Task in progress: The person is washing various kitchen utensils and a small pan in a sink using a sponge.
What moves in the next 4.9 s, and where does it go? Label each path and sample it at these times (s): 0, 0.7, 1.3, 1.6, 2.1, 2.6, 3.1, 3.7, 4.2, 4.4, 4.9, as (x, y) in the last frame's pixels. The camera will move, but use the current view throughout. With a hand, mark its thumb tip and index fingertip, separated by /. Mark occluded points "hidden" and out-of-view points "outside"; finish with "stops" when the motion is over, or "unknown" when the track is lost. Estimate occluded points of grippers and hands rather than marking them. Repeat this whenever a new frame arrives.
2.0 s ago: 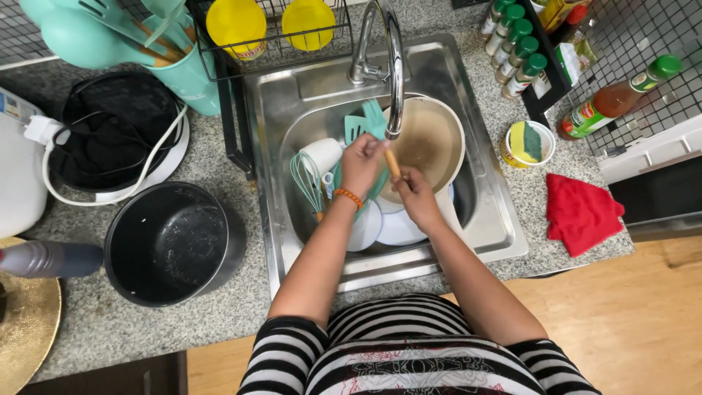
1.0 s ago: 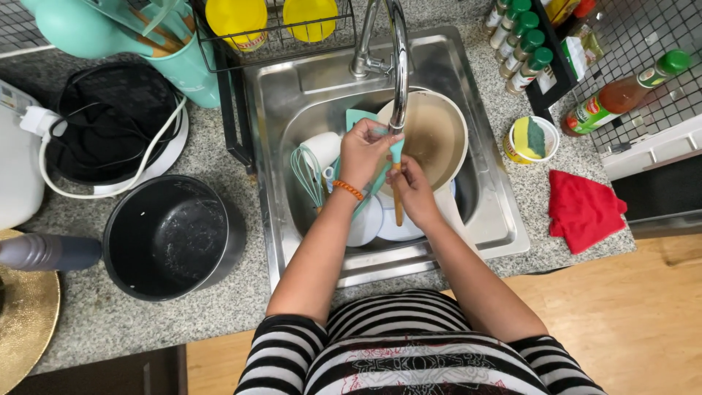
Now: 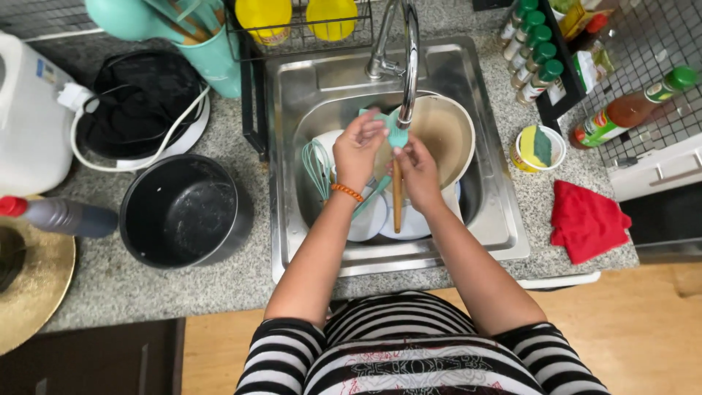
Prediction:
teal silicone basting brush with wooden handle: (397, 167) (393, 173) (371, 174) (331, 185) (280, 183) (198, 129) (124, 81) (93, 32) (97, 19) (117, 23) (167, 26)
left hand: (386, 132)/(377, 111) (392, 171)/(381, 155) (364, 175)/(359, 161) (320, 187)/(317, 174) (269, 192)/(263, 174) (182, 150)/(165, 128) (104, 103)/(78, 77) (62, 49)/(38, 19) (69, 30)/(54, 8) (93, 35)/(76, 9) (156, 72)/(145, 34)
right hand: (398, 148)/(394, 135) (387, 158)/(387, 146) (361, 175)/(360, 156) (315, 188)/(315, 167) (252, 204)/(241, 184) (166, 154)/(155, 128) (89, 103)/(73, 72) (37, 49)/(11, 21) (53, 28)/outside (78, 33)/(63, 9) (135, 32)/(138, 20)

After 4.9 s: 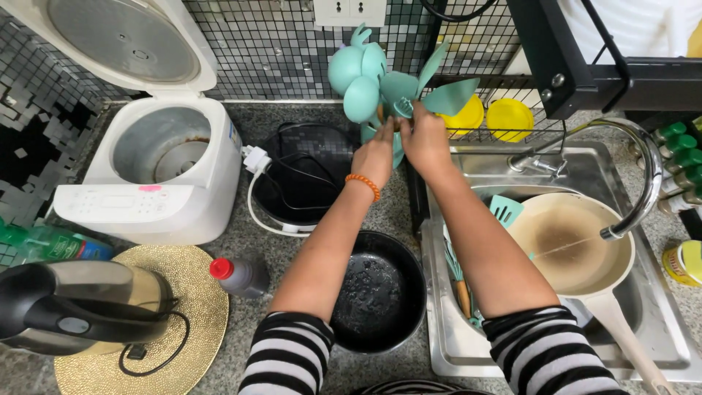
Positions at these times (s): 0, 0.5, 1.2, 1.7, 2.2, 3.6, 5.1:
yellow and green sponge: (693, 258) (693, 258) (693, 258) (693, 258) (693, 258) (693, 258) (680, 250)
left hand: (383, 148)/(388, 116) (386, 162)/(387, 121) (391, 154)/(387, 116) (401, 159)/(392, 111) (434, 203)/(421, 164) (624, 327)/(620, 299) outside
right hand: (402, 117)/(409, 108) (397, 123)/(406, 115) (408, 153)/(401, 117) (404, 160)/(409, 120) (433, 207)/(431, 169) (630, 332)/(626, 310) outside

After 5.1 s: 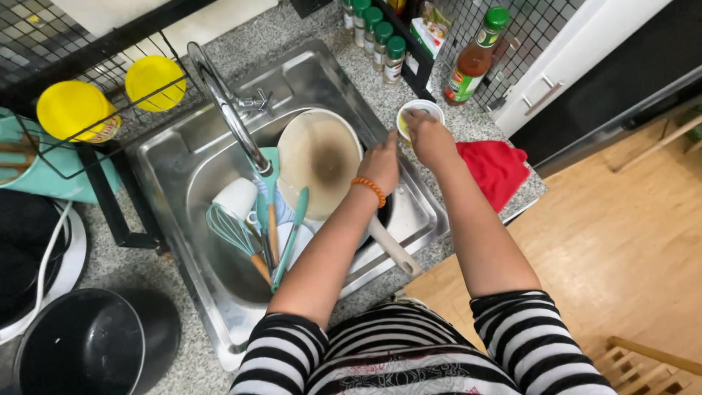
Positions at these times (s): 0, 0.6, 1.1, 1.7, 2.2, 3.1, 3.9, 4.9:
yellow and green sponge: (406, 124) (410, 125) (417, 111) (410, 122) (410, 125) (346, 163) (318, 222) (313, 218)
teal slotted spatula with wooden handle: (270, 201) (270, 201) (270, 201) (270, 201) (270, 201) (270, 201) (274, 200) (283, 189)
left hand: (387, 159)/(391, 129) (399, 144)/(399, 119) (399, 147)/(400, 117) (402, 159)/(397, 115) (397, 154)/(395, 116) (314, 192)/(308, 164) (270, 247)/(269, 237) (277, 224)/(258, 205)
right hand: (411, 131)/(405, 113) (413, 132)/(404, 114) (414, 110)/(426, 92) (412, 129)/(409, 108) (409, 133)/(406, 118) (355, 151)/(331, 143) (293, 205)/(300, 220) (292, 207)/(290, 217)

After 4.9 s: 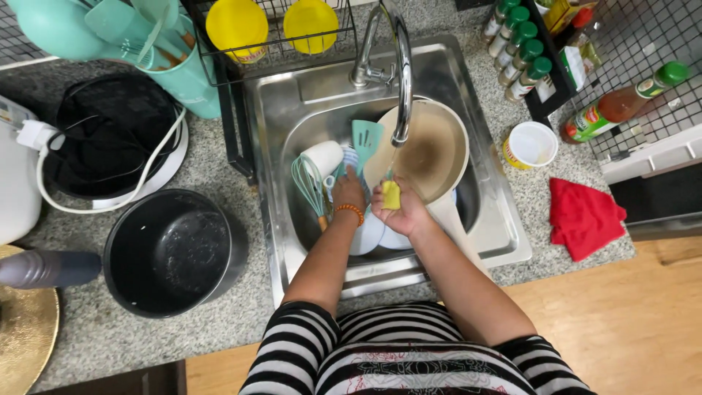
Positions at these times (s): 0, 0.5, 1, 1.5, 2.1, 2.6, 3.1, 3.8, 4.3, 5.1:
yellow and green sponge: (391, 195) (393, 182) (399, 182) (378, 184) (383, 159) (420, 141) (388, 156) (402, 158) (371, 160) (365, 176)
teal slotted spatula with wooden handle: (361, 160) (363, 145) (369, 186) (377, 197) (371, 188) (365, 191) (367, 201) (359, 195) (364, 203) (369, 201)
left hand: (357, 189)/(346, 164) (364, 162)/(358, 142) (368, 190)/(371, 174) (378, 205)/(380, 191) (374, 192)/(369, 189) (370, 196)/(365, 195) (376, 201)/(368, 204) (355, 179)/(363, 195) (365, 186)/(363, 202) (374, 190)/(370, 203)
right hand: (390, 175)/(388, 183) (402, 161)/(388, 165) (410, 174)/(393, 159) (389, 189)/(376, 174) (387, 167)/(382, 151) (418, 137)/(420, 136) (392, 164)/(388, 150) (410, 157)/(406, 153) (380, 170)/(377, 157) (374, 182)/(371, 170)

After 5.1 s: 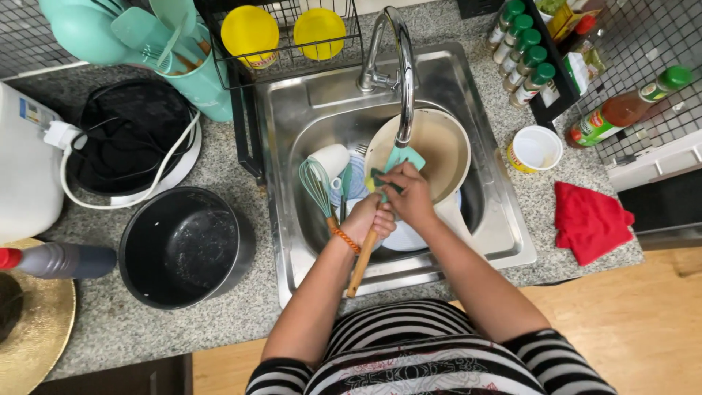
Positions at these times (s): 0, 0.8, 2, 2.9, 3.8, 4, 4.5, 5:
yellow and green sponge: (376, 180) (375, 169) (376, 185) (378, 192) (376, 201) (383, 187) (397, 159) (383, 178)
teal slotted spatula with wooden handle: (380, 206) (372, 203) (371, 192) (385, 170) (389, 167) (392, 165) (387, 177) (388, 182)
left hand: (384, 195)/(380, 207) (374, 186)/(367, 201) (367, 196)/(374, 209) (369, 193)/(378, 208) (365, 188)/(379, 190) (372, 190)/(382, 204) (388, 200)/(386, 194) (384, 210)/(384, 189)
right hand: (384, 187)/(382, 175) (389, 176)/(389, 168) (373, 175)/(381, 174) (373, 193)/(381, 185) (372, 205)/(379, 198) (379, 187)/(388, 181) (398, 158)/(405, 154) (388, 183)/(391, 176)

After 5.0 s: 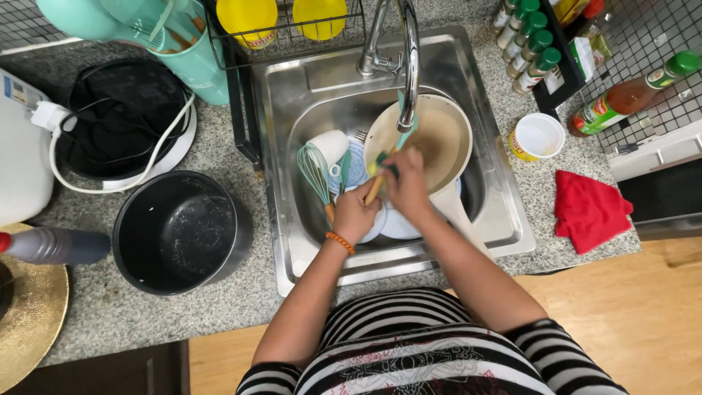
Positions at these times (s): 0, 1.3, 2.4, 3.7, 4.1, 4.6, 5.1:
yellow and green sponge: (380, 166) (384, 174) (402, 152) (415, 141) (368, 182) (414, 138) (389, 157)
teal slotted spatula with wooden handle: (384, 170) (373, 175) (359, 186) (377, 189) (368, 187) (373, 189) (368, 181)
left hand: (380, 199)/(380, 177) (342, 193)/(344, 180) (358, 170)/(367, 176) (374, 184)/(384, 189) (365, 184)/(367, 191) (370, 186)/(378, 190) (366, 180)/(370, 181)
right hand: (384, 171)/(388, 164) (394, 185)/(377, 157) (414, 140)/(391, 146) (416, 133)/(417, 126) (376, 186)/(373, 175) (416, 133)/(417, 127) (397, 158)/(395, 153)

